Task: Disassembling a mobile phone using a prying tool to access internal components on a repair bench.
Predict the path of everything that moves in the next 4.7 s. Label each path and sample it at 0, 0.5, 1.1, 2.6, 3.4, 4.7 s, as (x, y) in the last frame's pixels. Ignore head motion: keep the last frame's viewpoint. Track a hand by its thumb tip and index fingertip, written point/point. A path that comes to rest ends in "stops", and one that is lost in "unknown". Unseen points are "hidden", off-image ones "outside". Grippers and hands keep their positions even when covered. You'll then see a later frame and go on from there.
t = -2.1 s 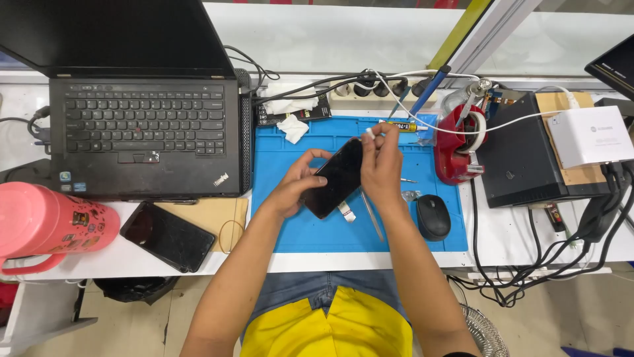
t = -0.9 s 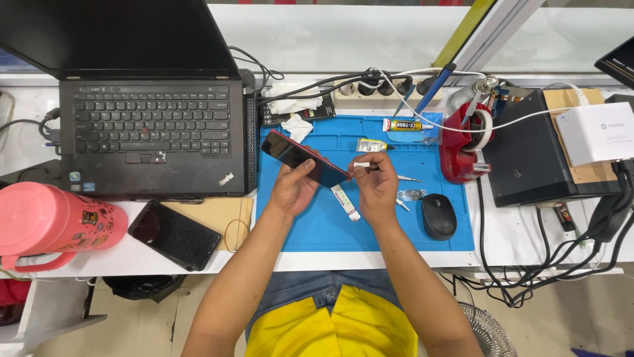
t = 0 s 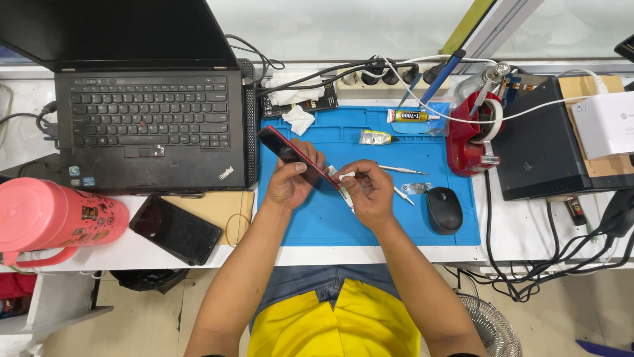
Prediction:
small white ejector pin tool: (347, 176) (364, 158) (351, 172) (341, 181) (341, 169) hidden
left hand: (307, 167)/(303, 156) (314, 159)/(313, 137) (291, 170)/(311, 151) (286, 172)/(308, 159) (293, 165)/(314, 152) (293, 146)/(312, 130)
right hand: (347, 174)/(347, 172) (368, 158)/(363, 157) (352, 173)/(350, 169) (345, 181)/(341, 178) (336, 171)/(336, 170) (339, 164)/(338, 164)

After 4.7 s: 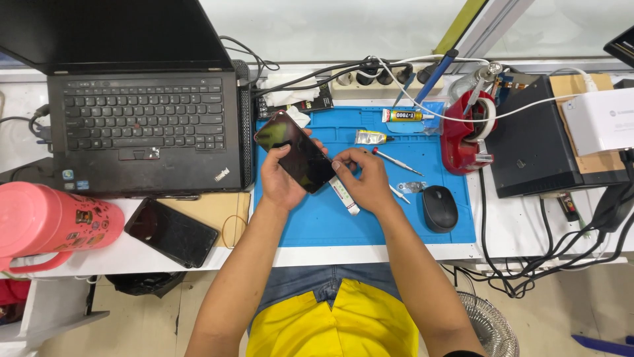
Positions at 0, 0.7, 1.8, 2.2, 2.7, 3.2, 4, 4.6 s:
red-edged smartphone: (295, 152) (299, 154) (281, 151) (280, 150) (282, 153) (286, 155) (287, 159) (286, 163)
flat metal prying tool with white label: (344, 194) (344, 194) (344, 194) (344, 194) (337, 191) (370, 142) (359, 159) (353, 171)
black SIM card tray: hidden (358, 164) (344, 154) stops
left hand: (289, 146)/(308, 130) (298, 147)/(317, 135) (271, 146)/(288, 128) (275, 146)/(287, 127) (282, 155)/(288, 132) (299, 156)/(297, 137) (303, 164)/(300, 146) (303, 167)/(300, 151)
right hand: (335, 164)/(334, 164) (345, 161)/(345, 165) (355, 147)/(358, 154) (348, 154)/(350, 160) (344, 205)/(351, 199) (355, 149)/(361, 145) (346, 164)/(356, 165) (334, 175)/(342, 167)

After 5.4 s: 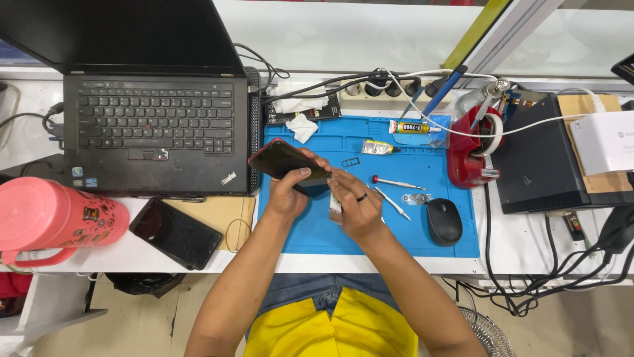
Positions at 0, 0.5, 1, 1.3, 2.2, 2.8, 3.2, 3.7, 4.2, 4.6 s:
red-edged smartphone: (291, 167) (294, 168) (301, 166) (298, 168) (308, 167) (310, 167) (305, 168) (313, 170) (310, 171) (307, 169)
flat metal prying tool with white label: (336, 201) (338, 202) (347, 219) (338, 228) (377, 177) (375, 180) (358, 203) (372, 167) (365, 181) (354, 194)
left hand: (312, 171)/(310, 157) (312, 174)/(312, 159) (315, 178)/(314, 165) (312, 180)/(309, 168) (321, 173)/(321, 162) (323, 173)/(325, 162) (327, 174)/(327, 164) (333, 177)/(328, 164) (318, 171)/(312, 163) (324, 169)/(314, 162)
right hand: (326, 178)/(330, 184) (327, 188)/(332, 189) (335, 190)/(337, 193) (335, 199)/(332, 204) (349, 172)/(353, 172) (350, 173)/(355, 171) (341, 178)/(353, 184) (350, 169)/(353, 170) (340, 173)/(345, 174) (337, 172)/(365, 175)

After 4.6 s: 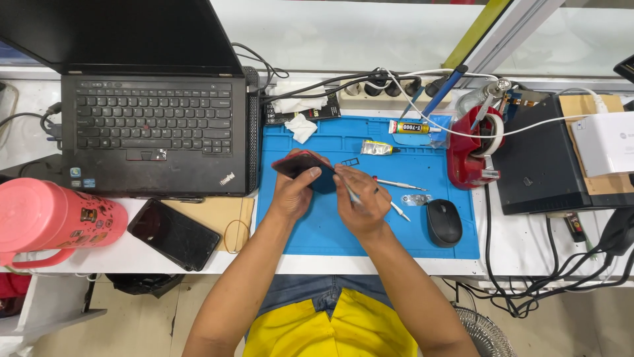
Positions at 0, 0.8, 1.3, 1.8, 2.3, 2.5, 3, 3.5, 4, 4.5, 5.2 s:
red-edged smartphone: (306, 170) (315, 176) (319, 172) (328, 160) (322, 163) (320, 162) (322, 168) (317, 173) (318, 177) stops
flat metal prying tool with white label: (353, 195) (361, 174) (362, 188) (371, 155) (370, 156) (357, 178) (358, 163) (367, 198) (364, 154) (357, 166) (344, 187)
left hand: (323, 170)/(313, 163) (323, 168)/(320, 165) (323, 163)/(317, 157) (320, 150)/(313, 147) (324, 157)/(320, 148) (322, 155)/(320, 149) (321, 162)/(322, 154) (308, 152)/(314, 149) (311, 156)/(316, 155) (312, 157)/(317, 155) (318, 161)/(321, 159)
right hand: (336, 173)/(364, 176) (339, 171)/(342, 173) (345, 171)/(356, 162) (351, 146)/(350, 148) (348, 151)/(347, 151) (339, 157)/(347, 156) (336, 160)/(340, 159) (343, 165)/(345, 166) (341, 150)/(340, 152) (335, 156)/(338, 156) (329, 167)/(331, 167)

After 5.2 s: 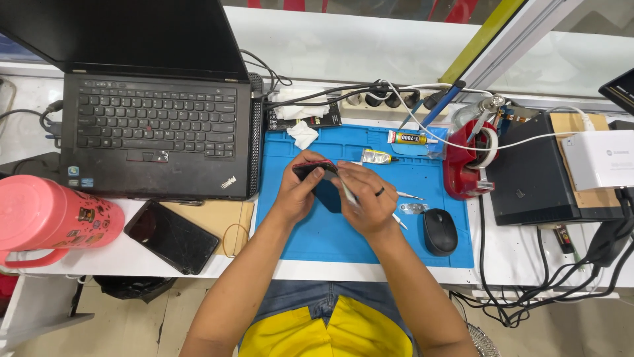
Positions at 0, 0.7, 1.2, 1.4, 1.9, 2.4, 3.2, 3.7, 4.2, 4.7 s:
red-edged smartphone: (321, 183) (326, 190) (328, 194) (332, 194) (336, 188) (329, 190) (340, 185) (340, 186) (340, 188) (333, 187)
flat metal prying tool with white label: (348, 192) (352, 159) (365, 158) (381, 158) (376, 159) (347, 206) (394, 167) (383, 165) (374, 175) (360, 217)
left hand: (322, 166)/(324, 165) (325, 168)/(324, 168) (332, 177)/(330, 174) (338, 182)/(330, 173) (338, 181)/(340, 172) stops
right hand: (333, 173)/(336, 173) (338, 157)/(346, 163) (343, 162)/(350, 166) (362, 160)/(361, 164) (355, 165)/(357, 165) (346, 178)/(342, 184) (371, 167)/(370, 165) (358, 167)/(362, 166) (356, 173)/(354, 173) (352, 188)/(346, 187)

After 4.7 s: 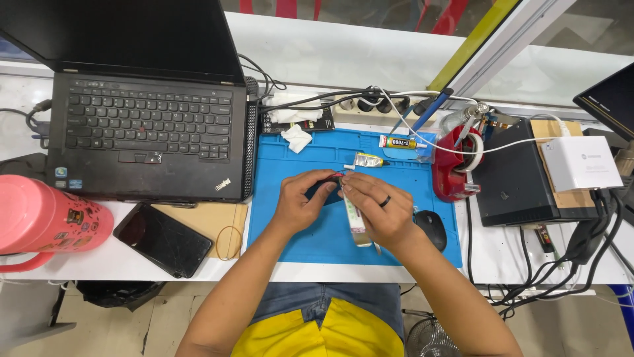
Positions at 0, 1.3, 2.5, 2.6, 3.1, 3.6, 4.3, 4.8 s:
red-edged smartphone: (327, 188) (325, 190) (332, 181) (334, 176) (310, 165) (313, 168) (303, 169) (306, 172)
flat metal prying tool with white label: (355, 216) (338, 216) (366, 191) (385, 188) (397, 180) (389, 183) (340, 205) (361, 209)
left hand: (330, 181)/(337, 172) (332, 184)/(340, 176) (333, 173)/(325, 159) (327, 168)/(305, 141) (312, 172)/(302, 148) (324, 176)/(306, 153) (324, 178)/(302, 153) (318, 173)/(307, 159)
right hand: (346, 189)/(340, 188) (339, 187)/(334, 190) (347, 178)/(347, 174) (362, 172)/(365, 169) (399, 183)/(372, 157) (363, 187)/(361, 176) (347, 188)/(338, 186) (346, 190)/(342, 186)

